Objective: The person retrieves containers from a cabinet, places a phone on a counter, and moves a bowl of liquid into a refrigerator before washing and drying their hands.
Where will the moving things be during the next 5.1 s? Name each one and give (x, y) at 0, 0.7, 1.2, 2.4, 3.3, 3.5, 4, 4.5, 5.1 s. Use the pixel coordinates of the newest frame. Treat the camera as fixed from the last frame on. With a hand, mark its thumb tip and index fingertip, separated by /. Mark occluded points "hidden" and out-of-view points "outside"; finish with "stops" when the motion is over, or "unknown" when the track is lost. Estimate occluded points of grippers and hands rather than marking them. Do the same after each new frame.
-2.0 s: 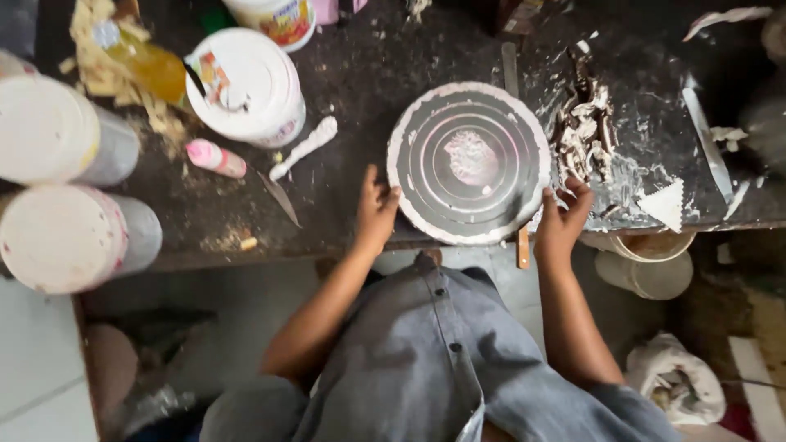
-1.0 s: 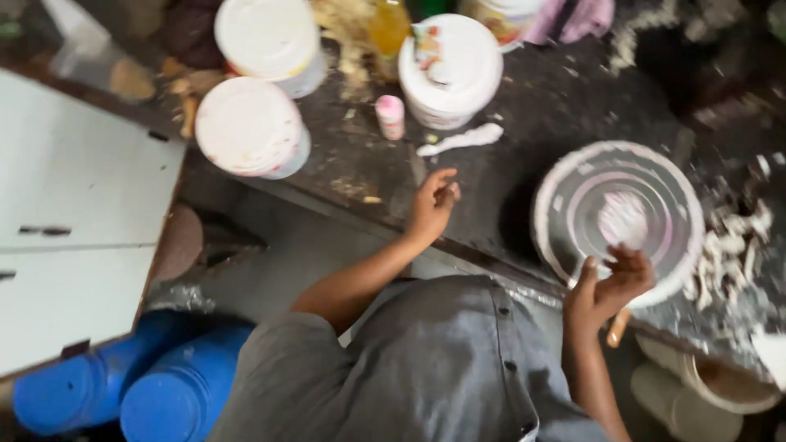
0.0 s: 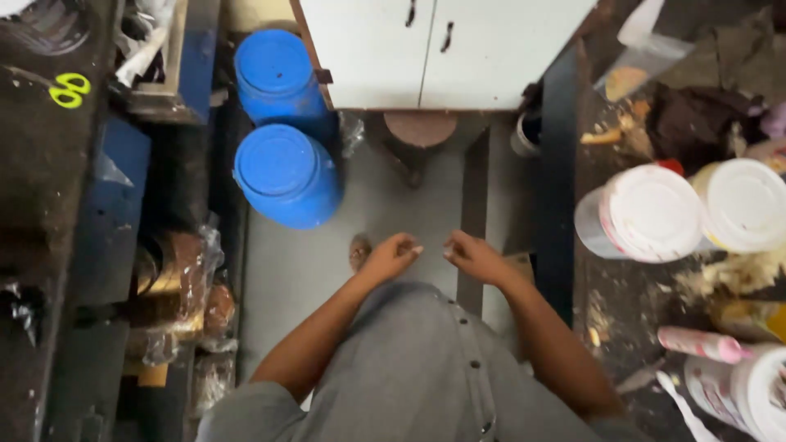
white-lidded tub with red stains: (643, 215) (643, 215) (643, 215) (643, 215) (617, 219) (559, 177) outside stops
white-lidded tub with yellow rim: (741, 205) (741, 205) (741, 205) (741, 205) (741, 205) (741, 205) (741, 205) (741, 205) (709, 217)
white cabinet door, left-hinged: (366, 52) (366, 22) (315, 8) (319, 35) stops
white cabinet door, right-hinged: (497, 52) (497, 52) (497, 52) (599, 85) (641, 70) (675, 29) outside outside outside
left hand: (418, 254)/(412, 245) (379, 124)/(374, 104) (367, 72)/(360, 50) (521, 149)/(531, 84) (639, 136)/(646, 95) (617, 89)/(636, 51) outside (571, 16)/outside (603, 109)/(623, 67)
right hand: (447, 257)/(450, 248) (399, 41)/(405, 35) (438, 98)/(438, 94) (529, 152)/(554, 155) (634, 263)/(644, 249) (601, 202)/(605, 188) outside (581, 92)/(586, 98) (683, 249)/(681, 249)

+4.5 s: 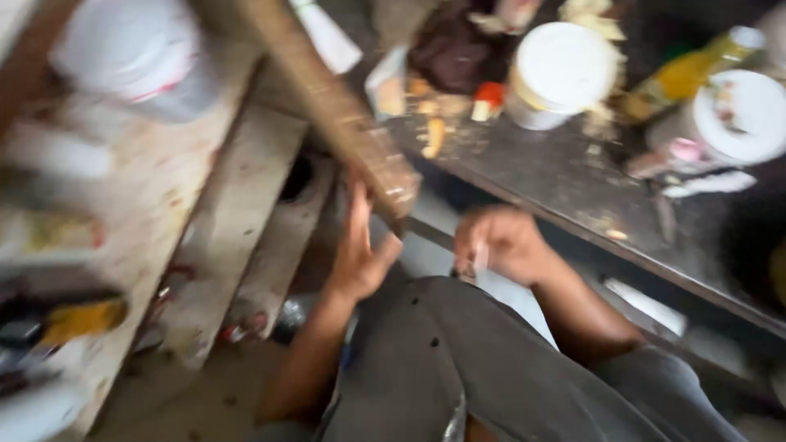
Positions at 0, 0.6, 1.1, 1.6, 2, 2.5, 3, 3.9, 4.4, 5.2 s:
white-lidded tub with yellow rim: (561, 74) (559, 92) (554, 109) (554, 109) (564, 106) (606, 163) (378, 210) (181, 153) (170, 179) (146, 185)
white cabinet door, right-hinged: (332, 104) (379, 92) (413, 101) (415, 94) (403, 97) (434, 106) (410, 77) stops
left hand: (388, 233)/(350, 161) (472, 206)/(433, 162) (489, 185)/(450, 147) (488, 180)/(450, 138) (481, 189)/(450, 147) (471, 184)/(448, 142) (370, 210)/(371, 197) (140, 219)/(133, 200) (130, 144)/(93, 132) (108, 225)/(124, 224)
right hand: (475, 260)/(479, 252) (576, 123)/(572, 121) (577, 52)/(629, 20) (562, 74)/(592, 45) (593, 120)/(586, 111) (654, 170)/(626, 141) (457, 212)/(426, 179) (222, 115)/(210, 114) (171, 126)/(168, 136) (175, 145)/(189, 141)

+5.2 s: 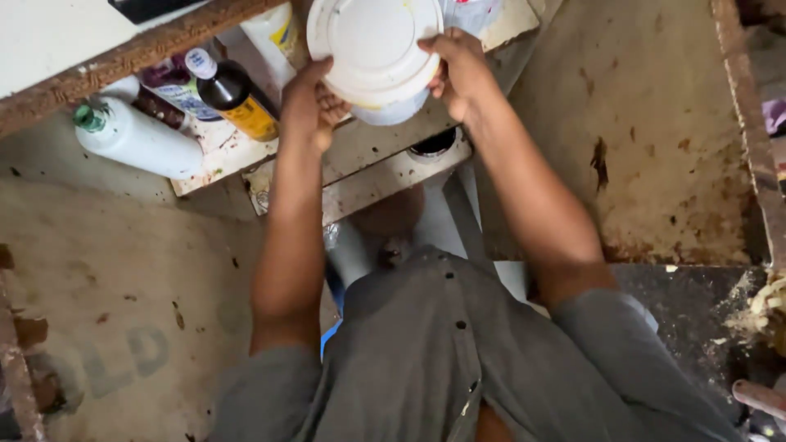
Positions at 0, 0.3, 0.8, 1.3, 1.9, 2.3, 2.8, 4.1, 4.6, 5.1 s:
white-lidded tub with yellow rim: (376, 52) (371, 29) outside outside outside outside hidden hidden hidden hidden
white cabinet door, right-hinged: (645, 141) (645, 141) (645, 141) (645, 141) (645, 141) (581, 110) (593, 171) (617, 180) (619, 222) hidden
left hand: (323, 58)/(330, 66) (315, 43)/(326, 50) outside outside (482, 92)/(486, 66) (574, 254)/(592, 193) (602, 294)/(612, 249) (615, 319)/(616, 269) (686, 417)/(703, 401) outside
right hand: (425, 39)/(436, 44) outside/(454, 9) outside outside (536, 131)/(529, 101) (555, 313)/(552, 278) outside outside outside outside

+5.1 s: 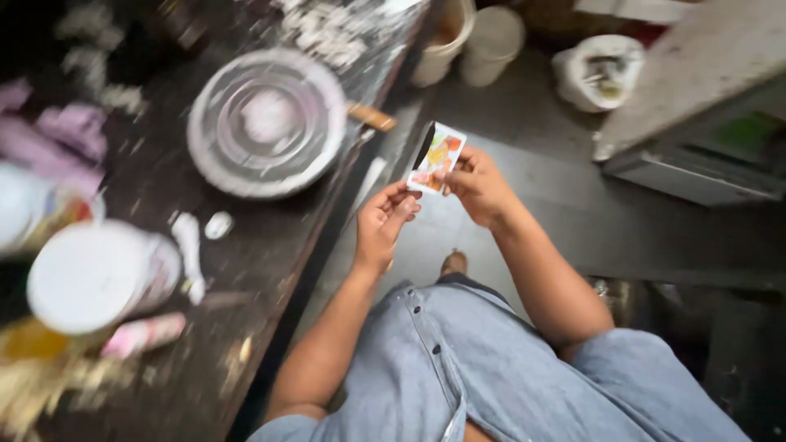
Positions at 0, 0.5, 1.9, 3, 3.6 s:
small colorful fruit-printed card: (436, 158) (597, 76) outside outside hidden
left hand: (408, 202)/(411, 187) (560, 95)/(562, 100) outside outside outside
right hand: (439, 176)/(433, 161) (599, 84)/(594, 75) outside outside outside

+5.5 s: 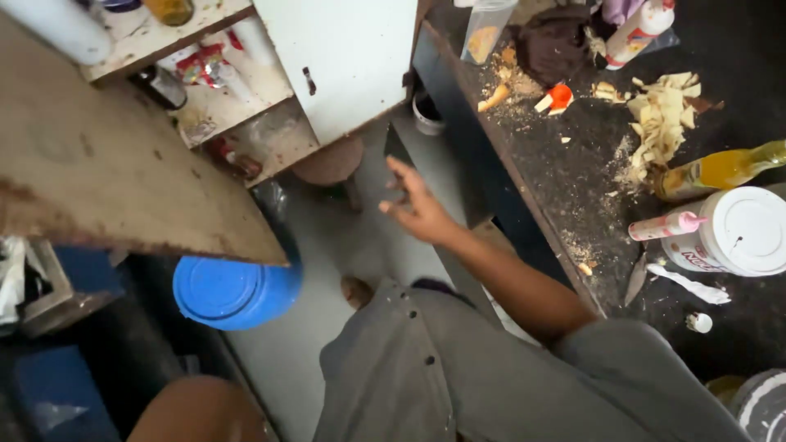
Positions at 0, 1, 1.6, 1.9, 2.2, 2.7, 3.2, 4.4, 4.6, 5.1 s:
white cabinet door, left-hinged: (111, 166) (111, 166) (111, 166) (111, 166) (111, 166) (111, 166) (111, 166) (111, 166) (111, 166) (83, 136)
small clear zip bag with orange contents: (485, 31) outside outside outside outside outside outside (128, 56) (121, 61) hidden
left hand: outside (376, 137)/(345, 116) (304, 386)/(307, 384) (299, 439)/(305, 439) (285, 435)/(290, 432) outside/(271, 437) (279, 405)/(277, 405) (212, 263)/(225, 263) (205, 261)/(209, 263) (186, 235)/(175, 235)
right hand: (383, 209)/(390, 159) (400, 90)/(393, 88) (302, 377)/(297, 383) (291, 434)/(290, 439) (291, 410)/(283, 403) (277, 401)/(267, 383) (263, 381)/(254, 370) (193, 96)/(190, 97) (181, 90)/(180, 77) (281, 187)/(293, 184)

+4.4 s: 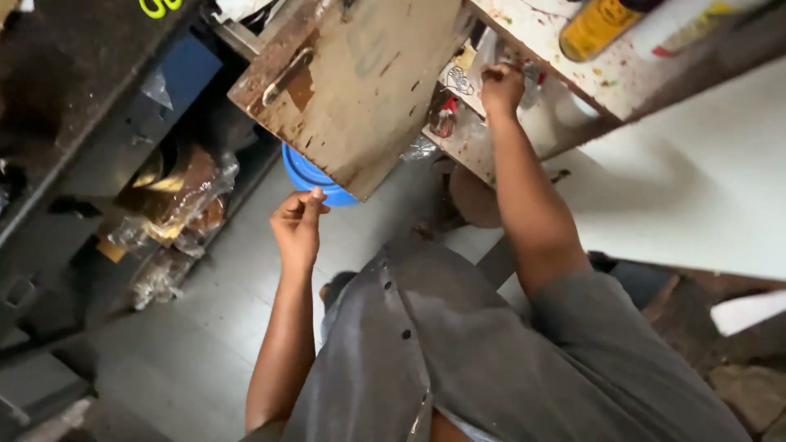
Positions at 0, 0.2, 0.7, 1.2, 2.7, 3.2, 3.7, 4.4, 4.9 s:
white cabinet door, left-hinged: (356, 86) (356, 86) (388, 56) (469, 103) outside hidden hidden hidden hidden
left hand: (318, 193)/(324, 201) (317, 189)/(317, 190) (332, 176)/(327, 166) (399, 238)/(416, 222) outside outside outside outside outside
right hand: (484, 70)/(482, 67) (487, 52)/(500, 45) (423, 191)/(431, 199) (443, 216)/(451, 205) outside outside outside outside outside

